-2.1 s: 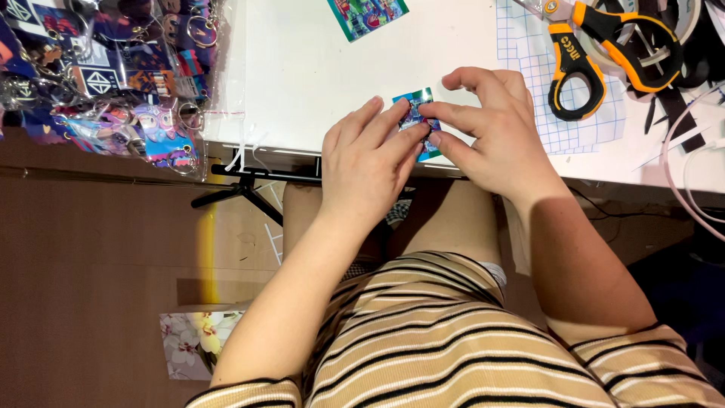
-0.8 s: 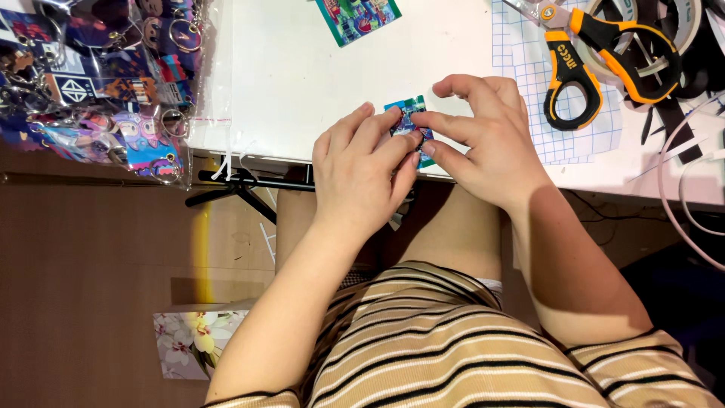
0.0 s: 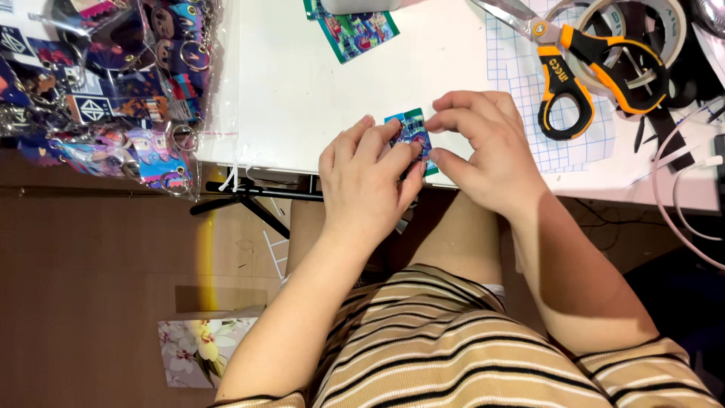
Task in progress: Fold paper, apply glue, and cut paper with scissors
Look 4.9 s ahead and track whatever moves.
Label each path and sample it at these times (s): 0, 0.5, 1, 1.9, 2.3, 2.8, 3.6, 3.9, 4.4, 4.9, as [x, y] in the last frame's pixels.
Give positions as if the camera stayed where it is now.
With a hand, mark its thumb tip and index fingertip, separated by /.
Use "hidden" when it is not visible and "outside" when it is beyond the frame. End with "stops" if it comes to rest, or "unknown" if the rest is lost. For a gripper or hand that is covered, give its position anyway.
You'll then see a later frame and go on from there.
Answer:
small colorful printed paper with white back: [413, 138] [412, 136] [416, 137] [416, 137] [416, 137] [417, 143] [422, 150] [414, 157] [387, 104] [413, 93]
left hand: [420, 165]/[413, 152] [421, 165]/[415, 151] [418, 157]/[414, 148] [422, 162]/[418, 151] [422, 161]/[418, 149] [426, 197]/[418, 149] [415, 112]/[412, 123] [411, 111]/[410, 126] [358, 71]/[368, 73] [398, 128]/[411, 93]
right hand: [434, 151]/[429, 127] [431, 116]/[433, 112] [433, 124]/[431, 109] [448, 160]/[449, 158] [448, 154]/[450, 153] [447, 151]/[449, 147] [430, 114]/[430, 122] [421, 126]/[423, 130] [438, 125]/[445, 131] [442, 106]/[459, 83]

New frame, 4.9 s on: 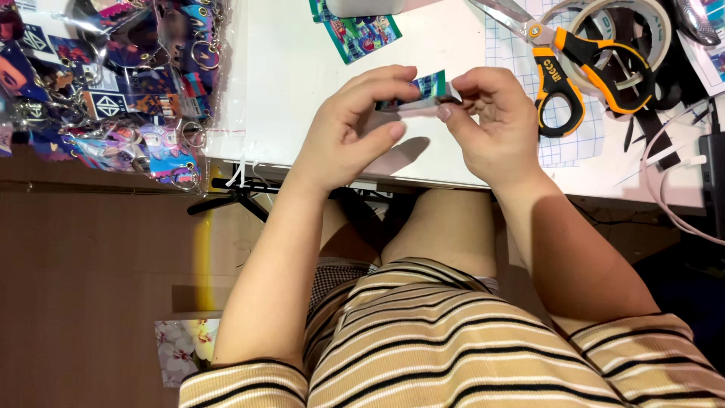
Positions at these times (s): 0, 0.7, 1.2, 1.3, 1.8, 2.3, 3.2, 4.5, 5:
small colorful printed paper with white back: [417, 94] [399, 116] [421, 132] [420, 120] [415, 124] [425, 107] [425, 94] [424, 107] [421, 113]
orange and black scissors: [573, 63] [573, 63] [573, 63] [573, 63] [573, 63] [573, 63] [565, 52] [518, 73] [518, 73]
left hand: [404, 127]/[416, 93] [382, 113]/[382, 133] [390, 148]/[403, 130] [391, 156]/[401, 120] [405, 157]/[392, 119] [414, 155]/[416, 109] [398, 134]/[397, 101] [393, 134]/[389, 112] [391, 135]/[385, 116]
right hand: [443, 107]/[460, 85] [417, 139]/[416, 132] [434, 122]/[439, 78] [434, 112]/[432, 83] [453, 109]/[413, 100] [435, 164]/[428, 129] [554, 104]/[569, 60] unknown

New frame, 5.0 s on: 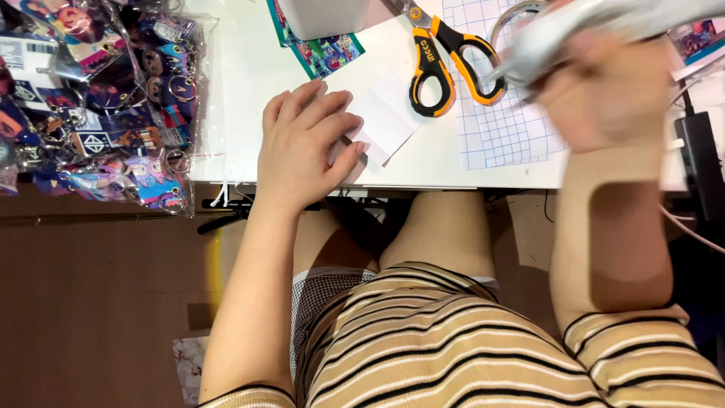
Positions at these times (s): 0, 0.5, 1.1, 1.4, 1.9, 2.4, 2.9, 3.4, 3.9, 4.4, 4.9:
small colorful printed paper with white back: [383, 122] [366, 130] [362, 141] [361, 147] [362, 147] [363, 137] stops
silver glue tube: [589, 28] [451, 44] [427, 66] [418, 73] [415, 73] [432, 58] [416, 60] [390, 57] [405, 64] stops
left hand: [362, 144]/[356, 127] [363, 153]/[368, 120] [363, 147]/[371, 122] [363, 148]/[370, 120] [363, 149]/[370, 121] [354, 134]/[350, 112] [359, 126]/[348, 117] [344, 124]/[341, 121] [346, 118]/[343, 112] [347, 130]/[360, 129] [338, 127]/[349, 138]
right hand: [567, 43]/[562, 13] [429, 44]/[424, 20] [418, 52]/[404, 73] [394, 75]/[397, 95] [392, 78]/[399, 101] [485, 7]/[414, 26] [481, 16]/[408, 29] [380, 103]/[402, 24] [371, 114]/[359, 74] [380, 119]/[362, 77] [395, 117]/[385, 70]

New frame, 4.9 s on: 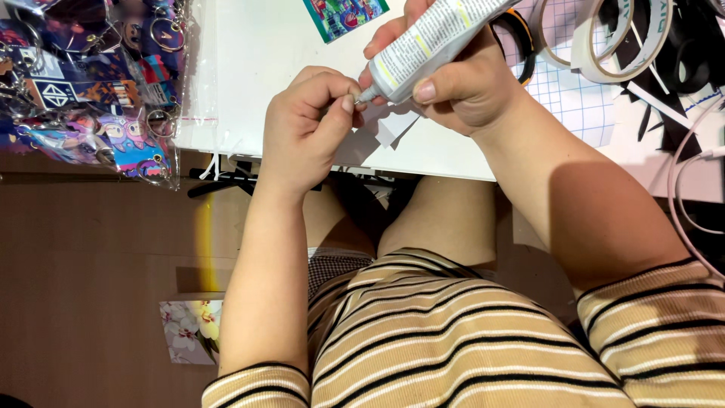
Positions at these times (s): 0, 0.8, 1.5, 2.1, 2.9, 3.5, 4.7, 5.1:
silver glue tube: [436, 36] [442, 35] [426, 39] [446, 44] [457, 41] [456, 35] [461, 48] [455, 49]
left hand: [350, 100]/[362, 114] [355, 105]/[357, 62] [364, 106]/[366, 101] [364, 111]/[360, 113] [357, 111]/[352, 128] [379, 141]/[382, 141] [379, 130]/[381, 140] [241, 133]/[280, 153]
right hand: [419, 95]/[413, 35] [425, 82]/[393, 40] [400, 75]/[389, 61] [400, 79]/[416, 62] [417, 62]/[444, 36] [409, 68]/[430, 34] [436, 105]/[431, 62] [445, 105]/[422, 58]

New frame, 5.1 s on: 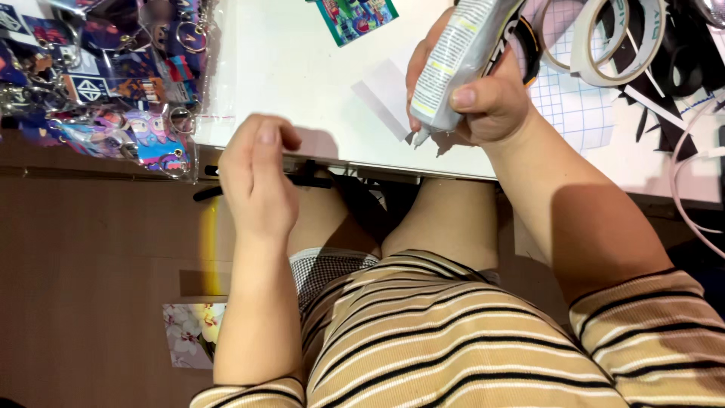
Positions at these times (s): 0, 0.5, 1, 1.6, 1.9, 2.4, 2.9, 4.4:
small colorful printed paper with white back: [385, 100] [385, 100] [385, 100] [385, 100] [385, 100] [401, 118] [390, 123] [399, 106]
silver glue tube: [464, 51] [464, 50] [472, 42] [464, 37] [463, 34] [474, 45] [457, 54] [501, 113]
left hand: [265, 127]/[298, 148] [227, 211]/[227, 203] [204, 204]/[203, 213] [351, 182]/[346, 179] [377, 100]/[378, 89] [391, 108]/[398, 87] [394, 105]/[398, 93] [395, 117]/[410, 96]
right hand: [456, 102]/[434, 60] [463, 84]/[440, 52] [466, 79]/[444, 42] [461, 46]/[433, 42] [436, 46]/[427, 30] [430, 72]/[427, 19] [427, 74]/[437, 43] [424, 131]/[442, 117]

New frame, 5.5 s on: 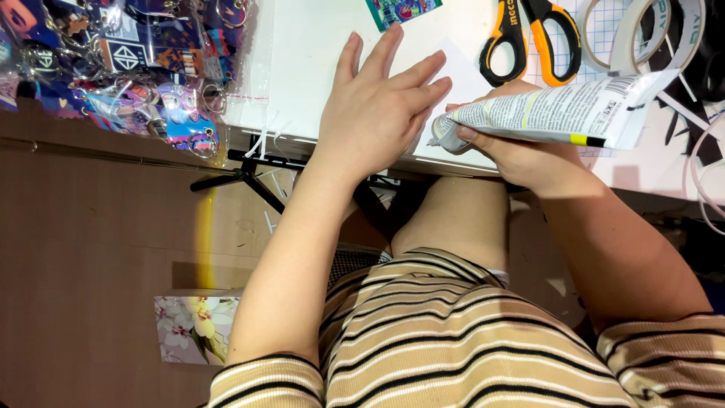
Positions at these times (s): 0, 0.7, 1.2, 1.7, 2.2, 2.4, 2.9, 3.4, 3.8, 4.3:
small colorful printed paper with white back: [451, 85] [448, 94] [445, 95] [444, 102] [446, 100] [447, 101] [450, 98] [451, 101] stops
silver glue tube: [546, 113] [554, 99] [558, 89] [561, 82] [565, 80] [569, 79] [583, 68] [591, 66] [595, 61] [601, 59]
left hand: [431, 106]/[447, 85] [433, 105]/[447, 83] [433, 103]/[448, 84] [433, 105]/[447, 84] [431, 105]/[447, 84] [429, 105]/[447, 85] [429, 105]/[446, 84] [428, 103]/[445, 86] [421, 111]/[439, 92] [418, 117]/[437, 94]
right hand: [457, 127]/[456, 113] [469, 115]/[491, 99] [474, 108]/[496, 93] [478, 98]/[504, 88] [485, 97]/[515, 79] [490, 94]/[519, 77] [499, 80]/[529, 57] [505, 73]/[534, 49] [511, 70]/[535, 45] [516, 67]/[538, 43]

